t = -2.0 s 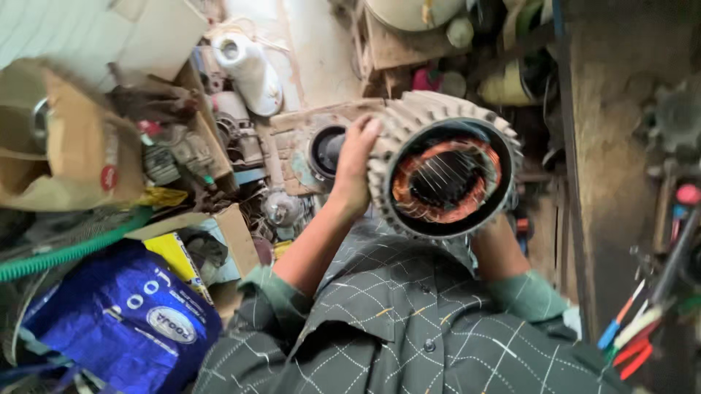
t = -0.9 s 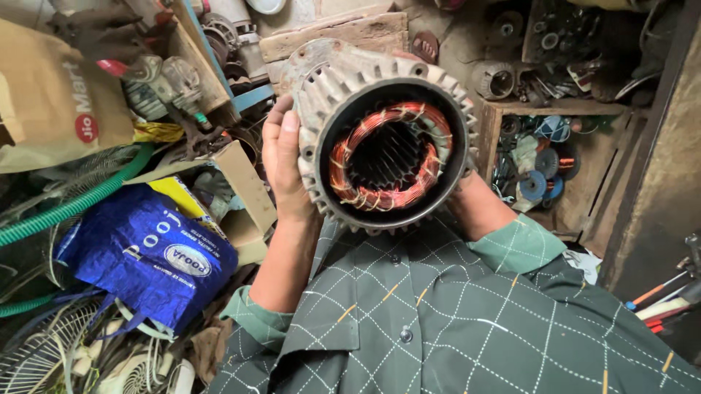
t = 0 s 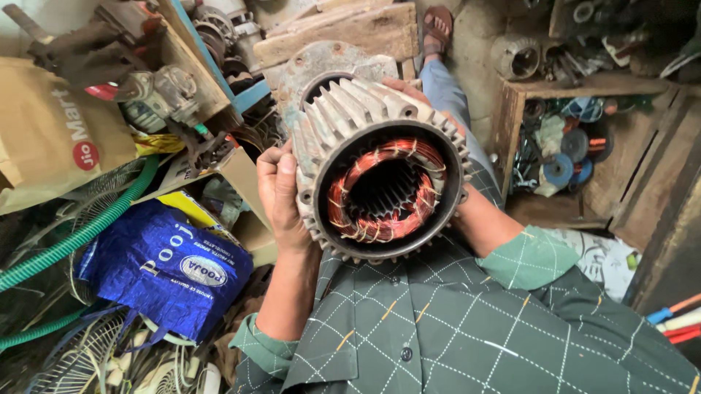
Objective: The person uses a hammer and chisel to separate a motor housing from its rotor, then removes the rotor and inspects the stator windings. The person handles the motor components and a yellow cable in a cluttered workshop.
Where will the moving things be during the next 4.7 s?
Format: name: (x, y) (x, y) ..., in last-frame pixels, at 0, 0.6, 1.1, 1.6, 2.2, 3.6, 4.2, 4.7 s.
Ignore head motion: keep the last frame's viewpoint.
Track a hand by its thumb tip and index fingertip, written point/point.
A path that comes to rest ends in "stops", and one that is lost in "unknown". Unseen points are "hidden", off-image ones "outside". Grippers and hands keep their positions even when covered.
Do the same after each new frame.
finned motor housing with copper windings: (379, 173) (383, 172) (377, 169) (363, 156) (372, 133) (336, 166) (355, 174) (355, 174)
left hand: (284, 162)/(286, 151) (284, 164)/(280, 159) (279, 162)/(284, 159) (314, 140)/(312, 136) (328, 124)/(295, 104) (292, 83)/(292, 60) (340, 159)/(340, 151) (348, 162)/(344, 153)
right hand: (401, 82)/(360, 86) (434, 116)/(378, 94) (437, 125)/(379, 95) (417, 99)/(391, 82) (426, 117)/(403, 115) (420, 149)/(433, 114) (450, 115)/(452, 98) (354, 160)/(352, 152)

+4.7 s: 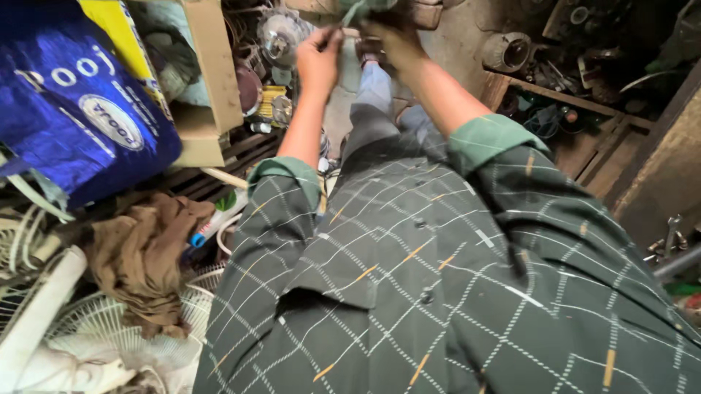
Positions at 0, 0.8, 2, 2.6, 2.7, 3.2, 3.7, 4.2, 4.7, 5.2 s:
yellow cable with plug: hidden hidden hidden hidden hidden outside outside (614, 202) (579, 257) (607, 316)
left hand: (349, 19)/(347, 12) (306, 3)/outside (277, 54)/(291, 47) outside outside unknown
right hand: (358, 16)/(356, 16) (367, 34)/(371, 38) unknown

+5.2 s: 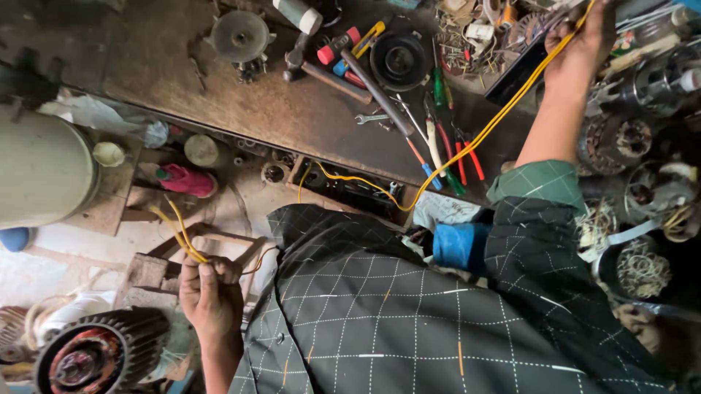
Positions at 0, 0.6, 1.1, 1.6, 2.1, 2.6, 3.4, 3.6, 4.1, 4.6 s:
yellow cable with plug: (422, 192) (422, 183) (419, 182) (420, 183) (422, 183) (195, 310) (232, 334) (239, 341) (252, 372) (229, 310)
left hand: (204, 265)/(206, 258) (218, 258)/(216, 252) (204, 283)/(204, 280) (182, 322)/(190, 326) (153, 359)/(172, 357) (192, 323)/(191, 317) outside/(224, 392) outside/(224, 391) (218, 383)/(221, 381) (219, 377)/(221, 375)
right hand: outside outside outside outside outside (252, 177)/(240, 168) (202, 333)/(200, 331) (199, 347)/(197, 344) (208, 323)/(202, 323) (153, 327)/(149, 323)

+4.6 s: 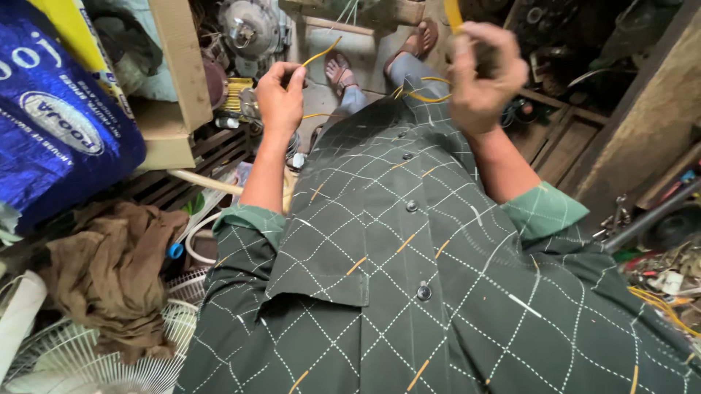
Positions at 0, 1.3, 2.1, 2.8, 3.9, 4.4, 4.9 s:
yellow cable with plug: (416, 93) (422, 84) (502, 218) (517, 249) hidden hidden outside
left hand: (300, 69)/(299, 70) (274, 80)/(277, 80) (447, 53)/(451, 65) (525, 38)/(528, 54) unknown
right hand: (457, 34)/(461, 26) (509, 6)/(519, 13) (693, 293)/(685, 285) (602, 273)/(600, 268) unknown

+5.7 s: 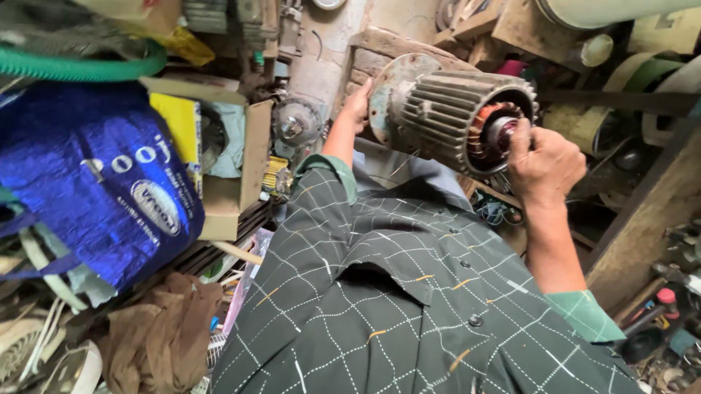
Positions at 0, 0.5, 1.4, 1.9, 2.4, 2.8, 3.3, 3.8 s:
finned motor housing with copper windings: (471, 120) (505, 138) (529, 156) (435, 129) (436, 120) (439, 117) (426, 119) (426, 119)
rotor with round pump flange and impeller: (396, 101) (427, 106) (443, 131) (357, 114) (357, 108) (362, 102) (351, 98) (351, 98)
left hand: (377, 59)/(400, 76) (393, 83)/(409, 97) (423, 94)/(440, 103) (318, 86)/(332, 100) (318, 86)/(327, 85) (325, 70)/(339, 88) (324, 64)/(315, 63) (234, 64)/(274, 66)
right hand: (523, 121)/(526, 148) (584, 146)/(577, 174) (581, 171)/(578, 190) (467, 134)/(457, 146) (464, 127)/(455, 135) (468, 122)/(454, 129) (503, 245)/(501, 251) (613, 267)/(617, 272)

